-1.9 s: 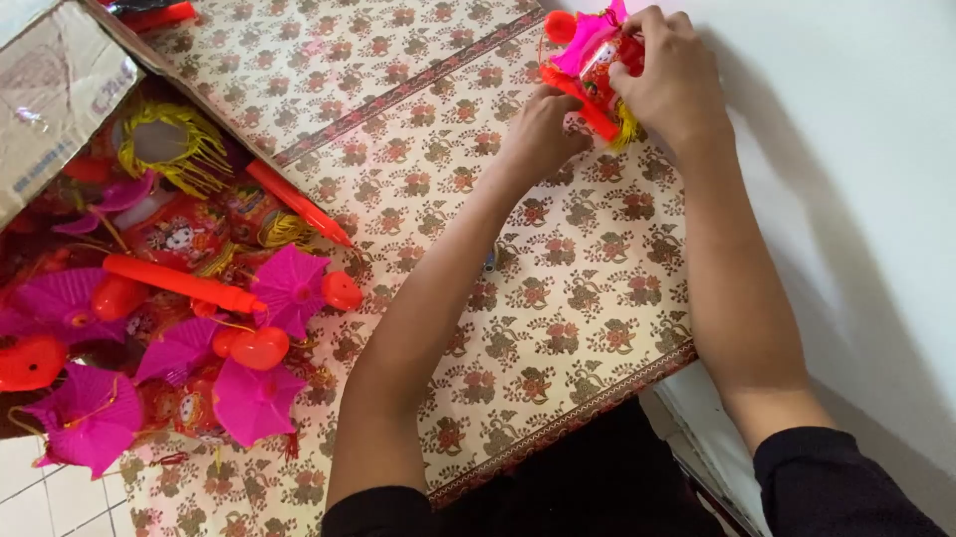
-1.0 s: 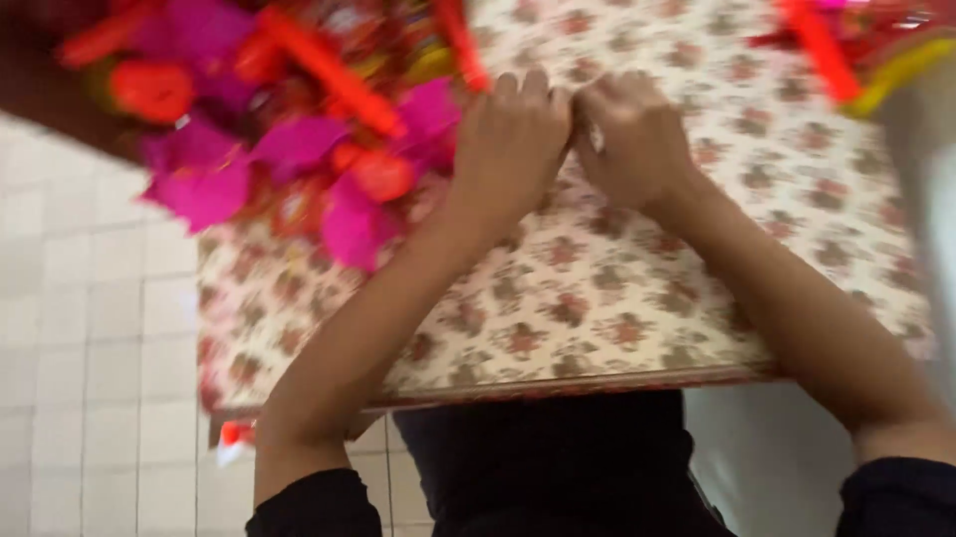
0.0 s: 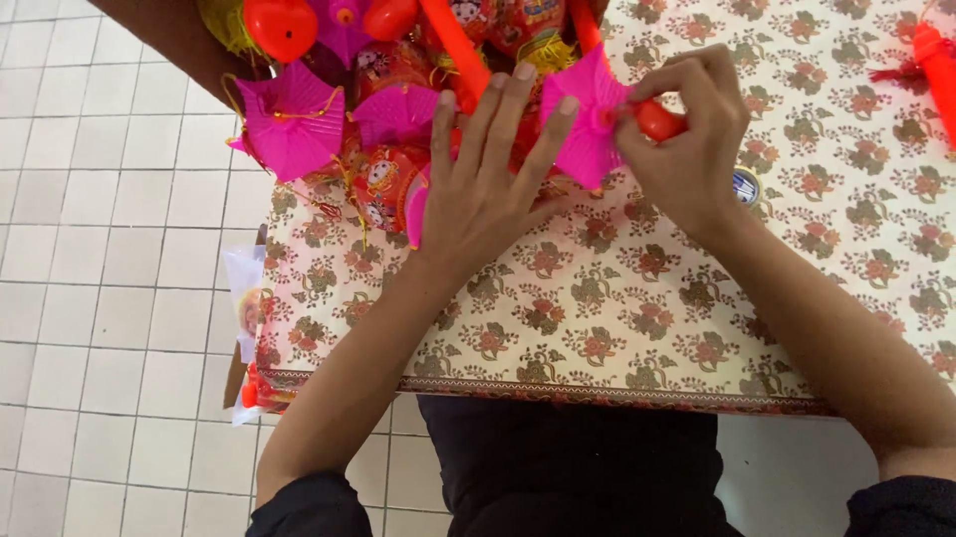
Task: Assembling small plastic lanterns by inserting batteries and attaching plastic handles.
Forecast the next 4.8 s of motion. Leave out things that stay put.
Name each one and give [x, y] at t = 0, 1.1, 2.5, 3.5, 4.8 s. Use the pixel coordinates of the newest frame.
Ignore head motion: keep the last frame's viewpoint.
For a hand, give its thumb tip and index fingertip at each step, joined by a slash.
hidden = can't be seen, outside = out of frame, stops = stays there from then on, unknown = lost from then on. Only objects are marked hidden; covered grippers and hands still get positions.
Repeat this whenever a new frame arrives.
red lantern with pink canopy: [580, 119] [766, 55] [620, 92] stops
red plastic handle tube: [456, 49] [604, 200] [570, 230] [582, 224] [576, 231]
small red handle cap: hidden [645, 201] [637, 137] [623, 156] [637, 165]
left hand: [604, 197]/[566, 103] [601, 215]/[609, 193] [591, 223]/[577, 186] [600, 218]/[591, 196] [600, 251]/[589, 211]
right hand: [632, 105]/[643, 96] [757, 27]/[701, 68] [646, 163]/[654, 144] [593, 223]/[613, 208] [600, 232]/[606, 207]

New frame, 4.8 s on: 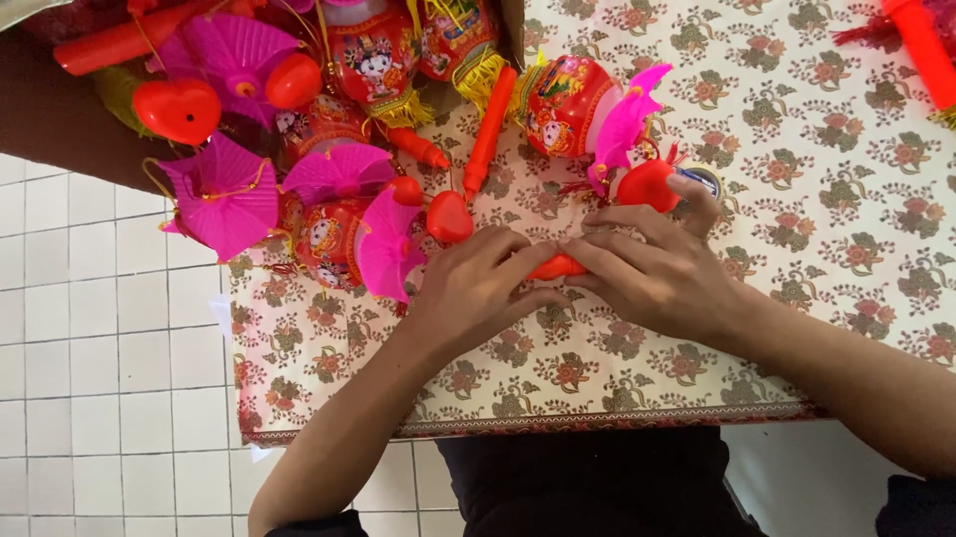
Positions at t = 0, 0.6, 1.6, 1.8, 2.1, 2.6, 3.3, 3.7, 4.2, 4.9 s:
left hand: [569, 293]/[554, 251] [556, 275]/[557, 249] [557, 275]/[546, 248] [565, 294]/[554, 252] [562, 283]/[550, 246] [568, 291]/[553, 247] [560, 281]/[552, 245] stops

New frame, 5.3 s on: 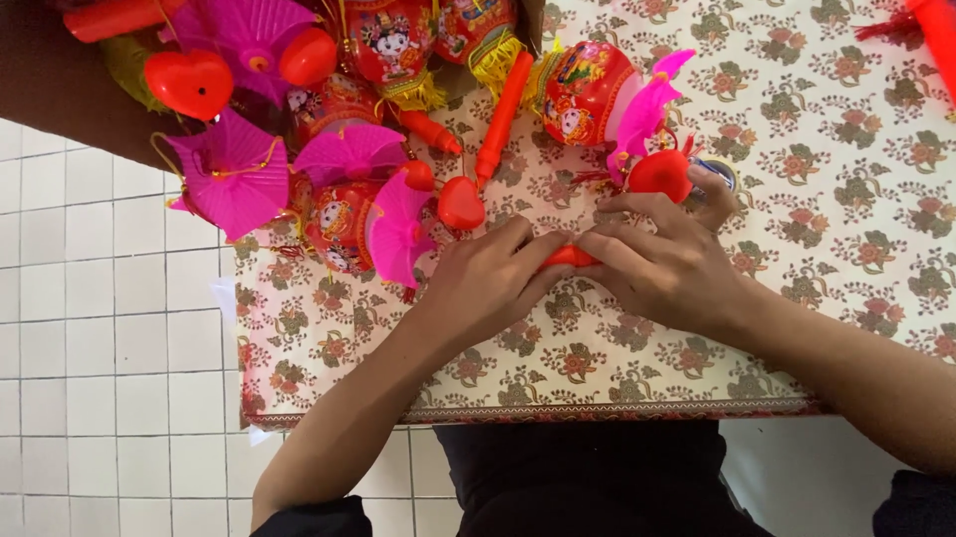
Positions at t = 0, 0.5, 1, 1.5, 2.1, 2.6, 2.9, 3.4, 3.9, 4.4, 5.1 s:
red plastic handle tube: [554, 258] [548, 259] [555, 256] [562, 247] [554, 265] [557, 263] [568, 292] [538, 280] [595, 300] stops
small red handle cap: [586, 257] [588, 254] [599, 251] [601, 246] [583, 252] [585, 247] [596, 239] stops
left hand: [567, 267]/[562, 237] [568, 280]/[560, 237] [580, 282]/[572, 230] [574, 265]/[562, 235] [562, 262]/[575, 239] [569, 264]/[576, 241] [580, 311]/[596, 283] [548, 299]/[565, 256] [610, 312]/[593, 233] [598, 307]/[583, 235] [598, 295]/[607, 274]
right hand: [575, 263]/[579, 241] [570, 263]/[574, 243] [577, 255]/[582, 234] [581, 253]/[588, 235] [567, 256]/[580, 248] [567, 262]/[580, 227] [582, 319]/[601, 297] [593, 297]/[624, 296] [604, 337]/[610, 301] [610, 327]/[614, 298] [639, 295]/[650, 296]

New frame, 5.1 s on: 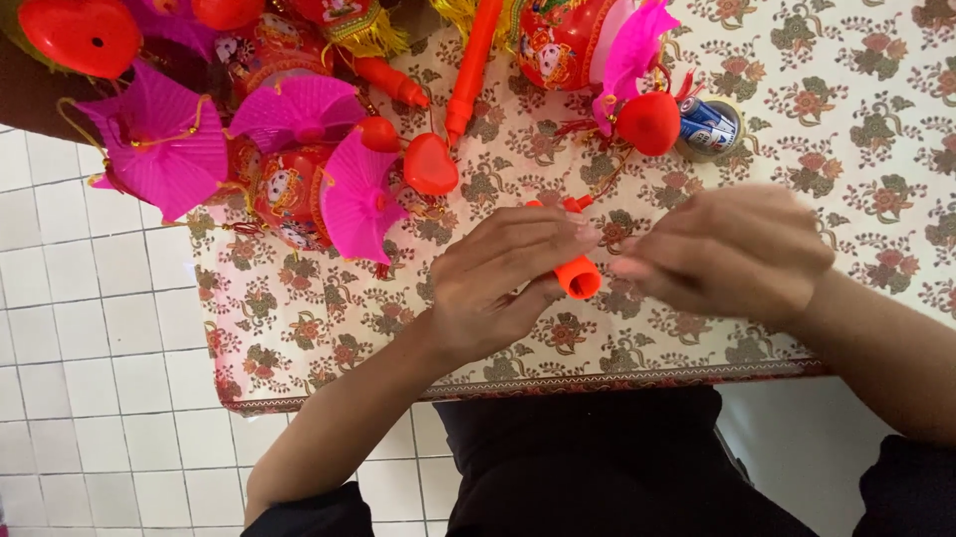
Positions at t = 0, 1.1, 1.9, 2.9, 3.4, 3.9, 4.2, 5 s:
red plastic handle tube: [572, 273] [562, 256] [566, 246] [567, 246] [567, 246] [566, 236] [571, 241] [580, 252]
blue and white AA battery: [704, 133] [703, 132] [623, 225] [625, 235] [642, 230] [621, 249] [603, 257] hidden
left hand: [579, 267]/[588, 244] [560, 261]/[577, 228] [562, 249]/[578, 217] [561, 246]/[579, 212] [561, 248]/[577, 216] [567, 241]/[579, 207] [572, 246]/[585, 213] [577, 258]/[592, 220]
right hand: [626, 265]/[639, 264] [693, 145]/[703, 112] [620, 245]/[673, 205] [614, 254]/[657, 214] [650, 246]/[665, 228] [610, 246]/[593, 260] [602, 274]/[634, 262] [615, 264]/[605, 268]

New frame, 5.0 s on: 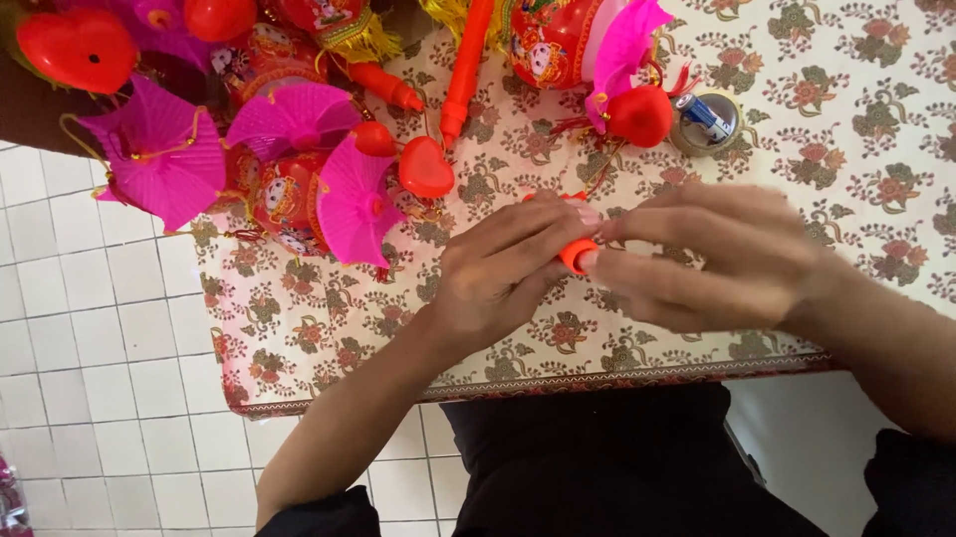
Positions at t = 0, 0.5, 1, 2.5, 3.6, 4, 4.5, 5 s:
red plastic handle tube: [575, 252] [574, 266] [573, 264] [569, 246] [531, 221] [543, 222] [549, 231] [551, 221]
small red handle cap: [575, 197] [575, 197] [575, 197] [575, 197] [587, 194] [604, 206] [586, 225] [588, 211]
blue and white AA battery: [701, 116] [701, 116] [704, 111] [596, 258] [562, 208] hidden hidden hidden
left hand: [572, 258]/[586, 219] [570, 264]/[589, 238] [568, 264]/[586, 239] [578, 253]/[582, 218] [549, 228]/[561, 181] [553, 235]/[562, 196] [564, 240]/[560, 202] [570, 238]/[552, 196]
right hand: [611, 263]/[601, 268] [750, 98]/[741, 110] [703, 117]/[704, 95] [607, 278]/[619, 265] [579, 198]/[576, 181] [598, 207]/[573, 218] [583, 237]/[574, 216] [581, 228]/[580, 200]

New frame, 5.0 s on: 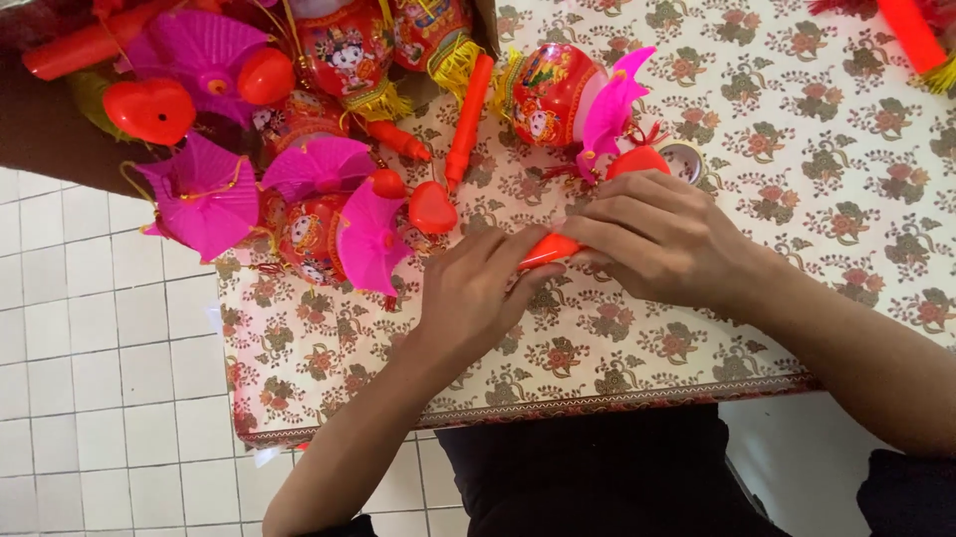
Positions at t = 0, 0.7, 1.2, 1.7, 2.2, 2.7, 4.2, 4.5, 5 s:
red lantern with pink canopy: [568, 98] [568, 98] [568, 98] [568, 98] [568, 98] [568, 98] [556, 148] [557, 160] [570, 176]
red plastic handle tube: [542, 252] [542, 245] [535, 246] [530, 250] [527, 256] [542, 262] [456, 227] [481, 241] [489, 252]
small red handle cap: [574, 242] [577, 240] [574, 242] [571, 237] [564, 245] [580, 253] [447, 183] [475, 194] [495, 207]
left hand: [559, 266]/[543, 231] [533, 249]/[534, 232] [532, 255]/[536, 232] [552, 266]/[532, 218] [558, 265]/[528, 237] [561, 270]/[538, 245] [444, 228]/[475, 222] [462, 232]/[509, 216] [468, 247]/[522, 216]
right hand: [569, 257]/[567, 233] [577, 254]/[579, 230] [573, 254]/[576, 230] [572, 245]/[573, 229] [565, 248]/[563, 238] [560, 255]/[579, 245] [608, 215]/[598, 96] [579, 213]/[579, 126] [569, 220]/[582, 133]

